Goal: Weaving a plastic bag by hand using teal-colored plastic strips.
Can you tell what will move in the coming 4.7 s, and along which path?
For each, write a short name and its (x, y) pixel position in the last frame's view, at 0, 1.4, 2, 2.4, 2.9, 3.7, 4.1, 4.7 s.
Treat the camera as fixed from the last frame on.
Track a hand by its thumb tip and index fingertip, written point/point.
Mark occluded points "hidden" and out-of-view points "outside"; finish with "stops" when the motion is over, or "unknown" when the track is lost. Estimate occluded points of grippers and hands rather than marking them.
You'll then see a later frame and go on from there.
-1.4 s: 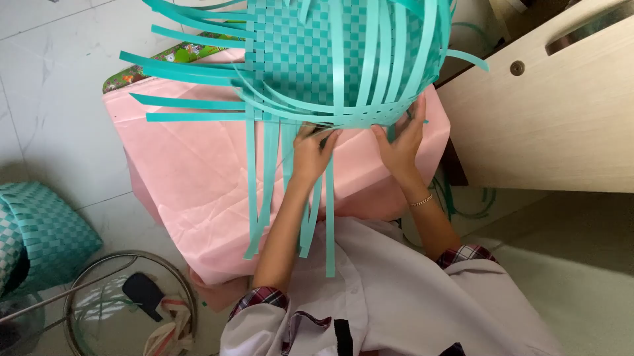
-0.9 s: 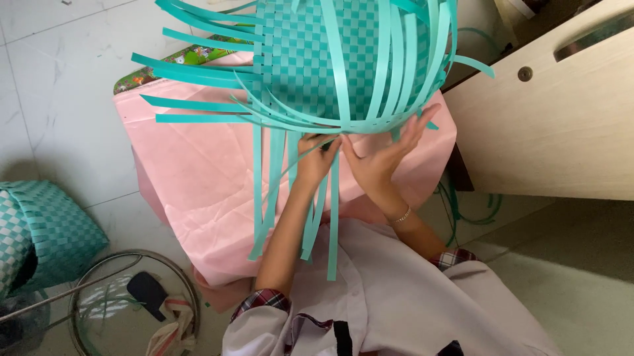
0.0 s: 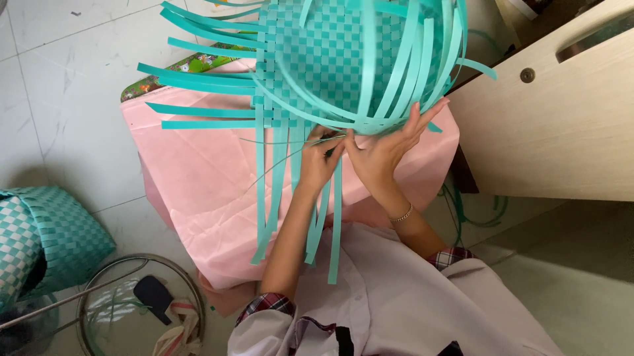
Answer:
left hand: (345, 140)/(349, 135) (348, 121)/(343, 113) (359, 123)/(342, 110) (337, 121)/(329, 129) (328, 147)/(343, 136) (317, 178)/(343, 167) (330, 164)/(336, 168) (340, 160)/(351, 158)
right hand: (350, 121)/(418, 99) (363, 121)/(376, 121) (354, 137)/(337, 103) (348, 143)/(353, 126) (348, 123)/(368, 110) (350, 117)/(369, 103) (348, 118)/(370, 100) (348, 115)/(364, 105)

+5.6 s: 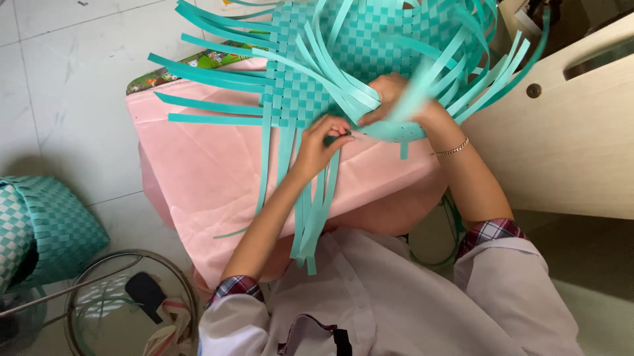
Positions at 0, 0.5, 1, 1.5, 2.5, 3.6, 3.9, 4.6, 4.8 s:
left hand: (352, 139)/(351, 127) (350, 123)/(339, 123) (345, 114)/(343, 110) (350, 121)/(348, 116) (355, 136)/(358, 135) (348, 124)/(345, 117) (350, 131)/(342, 130) (352, 135)/(348, 131) (352, 130)/(349, 118)
right hand: (357, 124)/(379, 109) (355, 117)/(374, 114) (361, 127)/(376, 119) (356, 129)/(369, 123) (379, 110)/(390, 106) (357, 122)/(364, 115) (355, 118)/(381, 111) (360, 100)/(382, 99) (358, 111)/(367, 114)

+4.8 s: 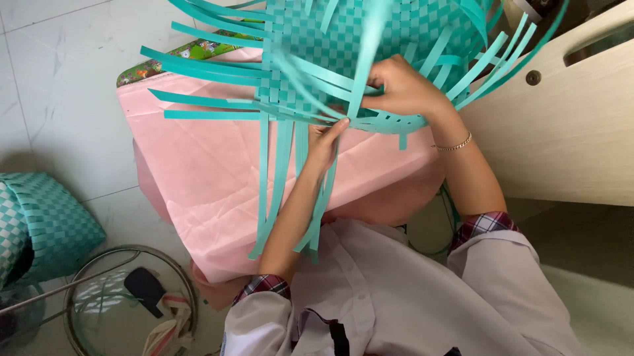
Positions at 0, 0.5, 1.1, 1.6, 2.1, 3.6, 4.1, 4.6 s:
left hand: (348, 120)/(345, 108) (345, 107)/(339, 90) (351, 109)/(340, 90) (337, 118)/(334, 112) (285, 113)/(229, 119) (345, 131)/(342, 120) (340, 133)/(347, 117) (340, 139)/(340, 134)
right hand: (354, 100)/(363, 104) (353, 101)/(359, 100) (356, 79)/(358, 61) (357, 91)/(410, 26) (378, 86)/(451, 34) (398, 104)/(394, 102) (411, 102)/(425, 84) (440, 124)/(453, 94)

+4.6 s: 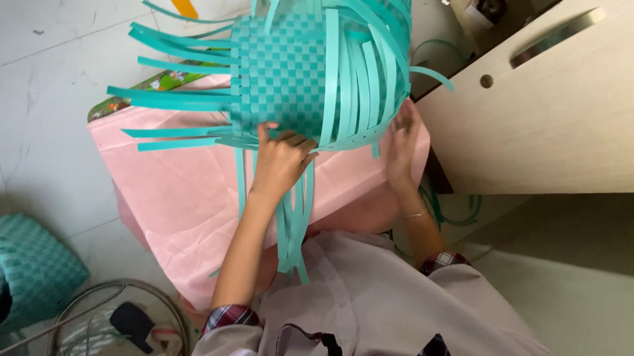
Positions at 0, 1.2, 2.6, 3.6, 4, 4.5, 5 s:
left hand: (311, 154)/(310, 150) outside (231, 169)/(227, 175) (291, 197)/(298, 196) (282, 183)/(293, 181) (301, 158)/(312, 154) (311, 123)/(301, 121)
right hand: (401, 133)/(410, 104) (352, 140)/(400, 105) (385, 130)/(393, 119) (313, 155)/(277, 111) (312, 137)/(322, 128) (316, 132)/(331, 99) (318, 123)/(314, 116)

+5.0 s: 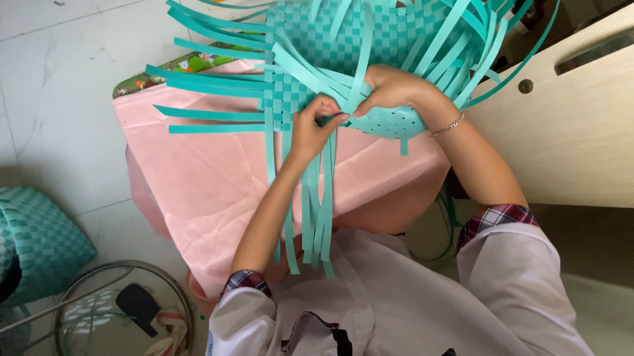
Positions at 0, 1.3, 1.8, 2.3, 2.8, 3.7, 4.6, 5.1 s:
left hand: (348, 115)/(337, 113) (346, 131)/(337, 123) (340, 124)/(342, 130) (341, 121)/(341, 118) (345, 125)/(331, 123) (337, 122)/(333, 120) (349, 129)/(347, 125) (345, 116)/(341, 107)
right hand: (353, 116)/(350, 108) (354, 114)/(362, 106) (353, 113)/(370, 105) (355, 105)/(371, 100) (333, 121)/(333, 109) (346, 118)/(366, 116) (355, 102)/(357, 99) (346, 112)/(344, 109)

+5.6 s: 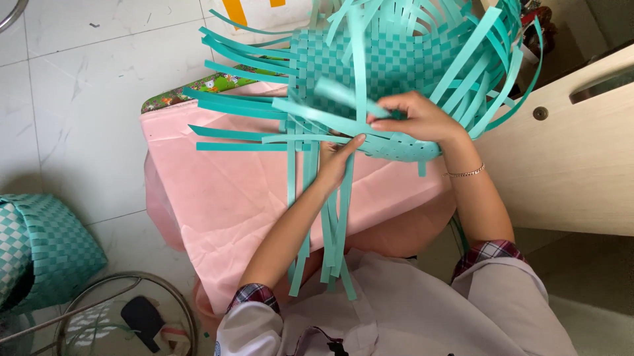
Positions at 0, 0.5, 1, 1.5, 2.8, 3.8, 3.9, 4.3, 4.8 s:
left hand: (370, 138)/(361, 127) (366, 136)/(358, 129) (363, 142)/(356, 142) (371, 155)/(366, 149) (358, 170)/(357, 156) (375, 183)/(383, 149) (375, 172)/(383, 150) (374, 172)/(380, 157) (376, 169)/(378, 161)
right hand: (373, 129)/(373, 127) (373, 117)/(365, 119) (375, 124)/(385, 128) (399, 140)/(423, 153) (411, 128)/(429, 116) (394, 148)/(435, 120) (394, 150)/(435, 123) (408, 143)/(455, 120) (408, 139)/(431, 121)

